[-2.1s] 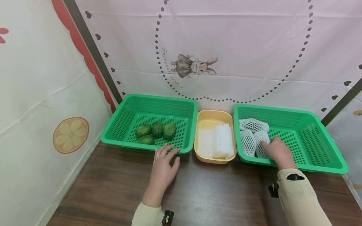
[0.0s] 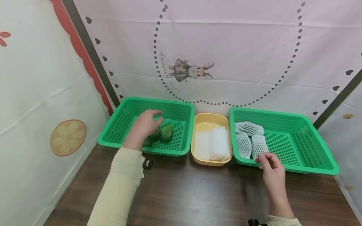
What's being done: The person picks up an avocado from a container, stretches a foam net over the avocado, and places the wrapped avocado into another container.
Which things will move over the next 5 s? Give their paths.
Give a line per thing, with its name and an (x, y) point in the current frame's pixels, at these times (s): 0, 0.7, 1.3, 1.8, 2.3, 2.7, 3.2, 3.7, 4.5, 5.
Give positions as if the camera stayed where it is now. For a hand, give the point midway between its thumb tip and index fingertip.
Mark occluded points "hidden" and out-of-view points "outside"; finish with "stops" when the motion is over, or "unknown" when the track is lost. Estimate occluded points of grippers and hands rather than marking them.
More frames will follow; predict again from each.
green avocado: (167, 134) (168, 133) (171, 137) (171, 139) (170, 130) (169, 130) (170, 136) (173, 141) (189, 154) (200, 167)
left hand: (157, 116) (164, 126) (167, 129) (168, 134) (167, 128) (164, 128) (163, 134) (166, 139) (182, 154) (192, 167)
right hand: (251, 154) (248, 160) (242, 161) (238, 160) (236, 161) stops

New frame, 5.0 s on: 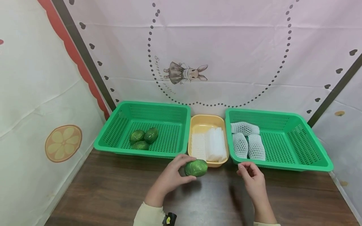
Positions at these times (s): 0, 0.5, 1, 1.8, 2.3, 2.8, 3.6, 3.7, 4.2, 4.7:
green avocado: (196, 168) (196, 176) stops
white foam net: (199, 146) (199, 146) (199, 146) (199, 146) (199, 146) (198, 144) (205, 128) (208, 126) (212, 150) (206, 175)
left hand: (189, 168) (190, 174) (188, 174) (188, 174) (180, 172) (179, 172) (177, 170) (177, 170) (182, 163) (192, 174)
right hand: (231, 163) (231, 164) (230, 164) (226, 160) (193, 141) (189, 151) (202, 130) (206, 128) (205, 144) (195, 169)

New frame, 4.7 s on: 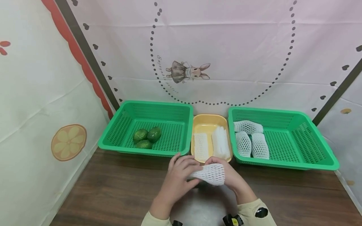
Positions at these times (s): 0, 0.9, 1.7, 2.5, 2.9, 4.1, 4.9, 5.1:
green avocado: (198, 177) (198, 177) (198, 176) (214, 169) (217, 166) (216, 170) (214, 172) (213, 173)
white foam net: (209, 174) (188, 166) (188, 166) (191, 167) (195, 170) (201, 170) (202, 173) (202, 174)
left hand: (194, 173) (172, 168) (173, 167) (175, 169) (180, 171) (187, 170) (194, 171) (196, 172)
right hand: (198, 168) (196, 165) (191, 173) (208, 167) (212, 165) (212, 168) (210, 171) (209, 171)

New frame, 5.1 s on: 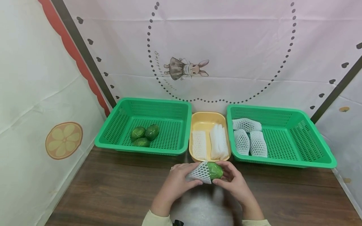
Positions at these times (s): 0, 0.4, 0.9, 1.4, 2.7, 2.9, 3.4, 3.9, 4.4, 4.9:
green avocado: (212, 171) (210, 172) (206, 174) (207, 174) (202, 177) (202, 177) (194, 173) (199, 172) (249, 140) (283, 120)
white foam net: (200, 173) (201, 173) (200, 175) (200, 174) (201, 177) (201, 177) (194, 173) (198, 170) (249, 139) (283, 119)
left hand: (194, 171) (196, 171) (198, 174) (193, 174) (200, 177) (200, 176) (191, 160) (189, 154) (172, 151) (172, 152)
right hand: (207, 170) (206, 170) (203, 171) (211, 172) (201, 175) (199, 175) (211, 160) (194, 168) (242, 138) (277, 117)

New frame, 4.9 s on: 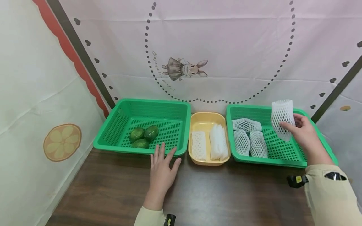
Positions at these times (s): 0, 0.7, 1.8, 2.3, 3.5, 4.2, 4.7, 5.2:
green avocado: (283, 121) (278, 125) (277, 128) (283, 132) stops
white foam net: (283, 119) (274, 126) (275, 127) (281, 131) stops
green avocado: (140, 144) (140, 144) (140, 144) (140, 144) (140, 144) (142, 143) (141, 137) (146, 133)
left hand: (171, 153) (171, 155) (172, 155) (171, 156) (136, 137) (140, 142) (139, 135) (143, 130)
right hand: (277, 117) (271, 124) (268, 120) (247, 101) (186, 148) (189, 149) (193, 150) (196, 135)

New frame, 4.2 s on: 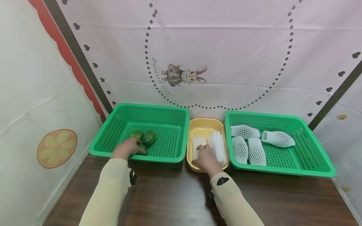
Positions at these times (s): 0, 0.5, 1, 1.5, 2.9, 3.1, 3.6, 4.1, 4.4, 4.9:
green avocado: (140, 148) (139, 142) (144, 139) (152, 143) (173, 162) (177, 166) (189, 180) (193, 186) stops
white foam net: (198, 147) (198, 147) (199, 147) (212, 147) (223, 158) stops
left hand: (138, 147) (137, 140) (141, 136) (152, 139) (168, 161) (173, 167) (185, 182) (190, 185) stops
right hand: (188, 155) (191, 155) (194, 141) (210, 147) (225, 160) stops

